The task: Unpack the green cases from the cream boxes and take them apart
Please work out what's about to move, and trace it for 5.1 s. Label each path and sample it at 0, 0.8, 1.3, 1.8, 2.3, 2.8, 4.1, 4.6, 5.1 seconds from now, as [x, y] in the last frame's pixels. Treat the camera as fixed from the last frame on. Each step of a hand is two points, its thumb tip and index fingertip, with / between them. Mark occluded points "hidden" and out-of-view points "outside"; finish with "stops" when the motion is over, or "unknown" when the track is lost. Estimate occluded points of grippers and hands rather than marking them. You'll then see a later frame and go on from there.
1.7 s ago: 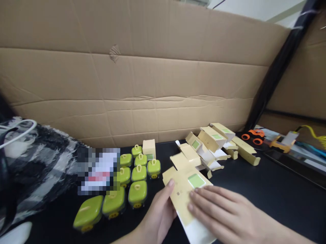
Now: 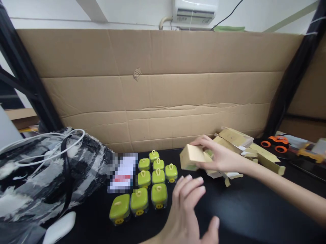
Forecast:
cream cardboard box: [192, 158] [215, 207] [216, 213] [222, 227] [227, 225] [227, 221] [206, 191] [209, 199] [206, 196]
green case lid with loop: hidden hidden [215, 207] [194, 184] [180, 168] [170, 157] [170, 160] stops
left hand: [212, 220]/[211, 196] [215, 227]/[207, 187] [218, 234]/[201, 200] [216, 200]/[214, 214] [221, 207]/[205, 201] outside/[204, 204] [205, 191]/[206, 187] [209, 198]/[206, 190] [201, 189]/[201, 187]
right hand: [197, 165]/[190, 148] [244, 231]/[232, 218] [226, 213]/[214, 194] [215, 206]/[206, 214] [213, 177]/[204, 182] [166, 157]/[165, 154] [232, 210]/[220, 215] [230, 229]/[226, 235] outside/[227, 242]

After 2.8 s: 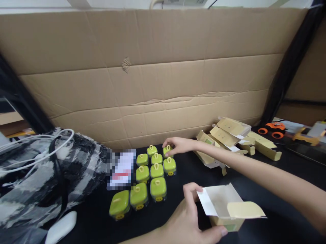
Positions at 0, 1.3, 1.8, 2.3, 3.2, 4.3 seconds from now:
cream cardboard box: [225, 209] [203, 183] [207, 190] [203, 188] [207, 194] [185, 154]
left hand: [225, 237]/[202, 194] [203, 183]/[204, 178] [206, 190]/[203, 181] [199, 181]/[199, 179] [205, 184]/[205, 179] [219, 205]/[222, 214]
right hand: [164, 151]/[162, 149] [230, 199]/[218, 204] [227, 216]/[224, 221] outside/[225, 229] unknown

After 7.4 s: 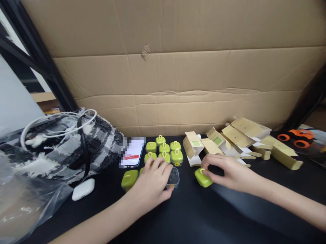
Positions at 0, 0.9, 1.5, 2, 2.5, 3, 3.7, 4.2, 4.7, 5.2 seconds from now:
green case lid with loop: hidden [147, 179] [186, 166] [187, 173] [187, 180] stops
green case lid with loop: [130, 179] hidden hidden [129, 180] [177, 158] [224, 181] [229, 194] stops
green case lid with loop: [150, 157] [150, 157] [150, 157] [150, 157] [150, 157] [150, 157] [150, 157] [193, 150] [190, 153] [190, 156]
left hand: [170, 185]/[172, 171] [149, 186]/[150, 160] [157, 192]/[156, 167] [131, 191]/[134, 159] [140, 186]/[142, 164] [145, 165]/[143, 152] [151, 164]/[154, 145] [163, 159]/[163, 141] [164, 165]/[167, 143] [165, 166]/[167, 147]
right hand: [206, 171]/[207, 174] [146, 175]/[149, 175] [187, 160]/[189, 163] [134, 181]/[139, 174] [180, 148]/[181, 151] [221, 169]/[219, 166] [149, 151]/[151, 148] [193, 143]/[193, 145] [192, 148]/[191, 150] [164, 155]/[167, 152]

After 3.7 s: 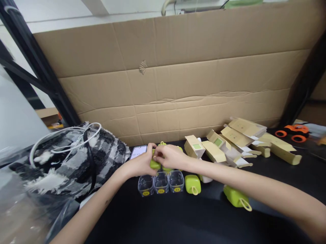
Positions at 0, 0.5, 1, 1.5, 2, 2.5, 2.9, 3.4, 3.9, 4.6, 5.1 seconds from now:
green case lid with loop: [155, 163] [195, 153] [192, 157] [192, 160] [192, 163] stops
green case lid with loop: [168, 163] [168, 163] [168, 163] [169, 164] [185, 145] [217, 167] [222, 175] stops
green case lid with loop: [180, 160] [180, 160] [180, 160] [180, 160] [180, 160] [180, 160] [180, 162] [191, 144] [252, 178] [262, 197] [262, 197]
green case lid with loop: [178, 151] [178, 151] [178, 151] [178, 151] [178, 151] [178, 151] [178, 151] [178, 151] [178, 151] [178, 150] [179, 144]
left hand: [156, 171]/[158, 152] [168, 164]/[166, 147] [169, 170]/[170, 148] [170, 171]/[170, 152] [170, 168]/[168, 146] [182, 169]/[180, 150] [181, 168]/[180, 150] [182, 168]/[180, 149] [175, 154]/[178, 132] [180, 150]/[180, 142] [180, 148]/[181, 141]
right hand: [153, 157]/[155, 154] [195, 147]/[195, 148] [195, 151]/[193, 153] [168, 160]/[170, 157] [189, 137]/[190, 138] [213, 157]/[215, 157] [176, 157]/[179, 156] [193, 137]/[195, 139] [251, 172]/[253, 175] [177, 147]/[177, 144] [177, 137]/[178, 135]

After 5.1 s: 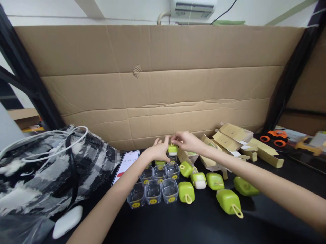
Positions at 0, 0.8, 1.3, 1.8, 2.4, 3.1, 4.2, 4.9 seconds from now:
green case lid with loop: [173, 149] [237, 172] hidden hidden hidden hidden hidden [236, 177]
green case lid with loop: [156, 151] [156, 151] [155, 151] [155, 152] [157, 149] hidden [222, 199] [201, 233]
green case lid with loop: [146, 161] [146, 161] [146, 161] [146, 161] [146, 161] [145, 161] [209, 213] [206, 202]
left hand: [174, 154]/[174, 146] [153, 157]/[155, 146] [156, 152]/[156, 147] unknown
right hand: [171, 143]/[172, 140] [233, 163]/[232, 163] [156, 148]/[156, 144] [154, 150]/[154, 146] [155, 144]/[155, 141] [145, 156]/[145, 152] [211, 200]/[213, 205] outside/[187, 236]

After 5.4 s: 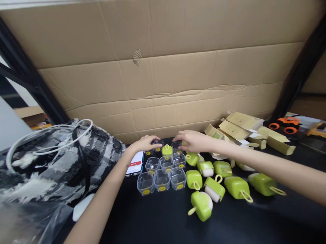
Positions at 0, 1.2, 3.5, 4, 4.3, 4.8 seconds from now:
green case lid with loop: [167, 150] [180, 126] [170, 143] [169, 139] [169, 142] [170, 148]
clear case base with smiley sticker: [167, 156] [178, 133] hidden hidden hidden hidden
clear case base with smiley sticker: [152, 165] [152, 165] [148, 157] stops
clear case base with smiley sticker: [179, 160] [179, 160] [171, 153] [171, 152] hidden hidden
left hand: [160, 146]/[161, 141] [153, 163]/[160, 155] [153, 152]/[152, 149] unknown
right hand: [180, 149]/[174, 145] [166, 135]/[165, 131] [167, 148]/[165, 143] [167, 145]/[165, 140] [160, 154]/[158, 148] [165, 156]/[164, 152]

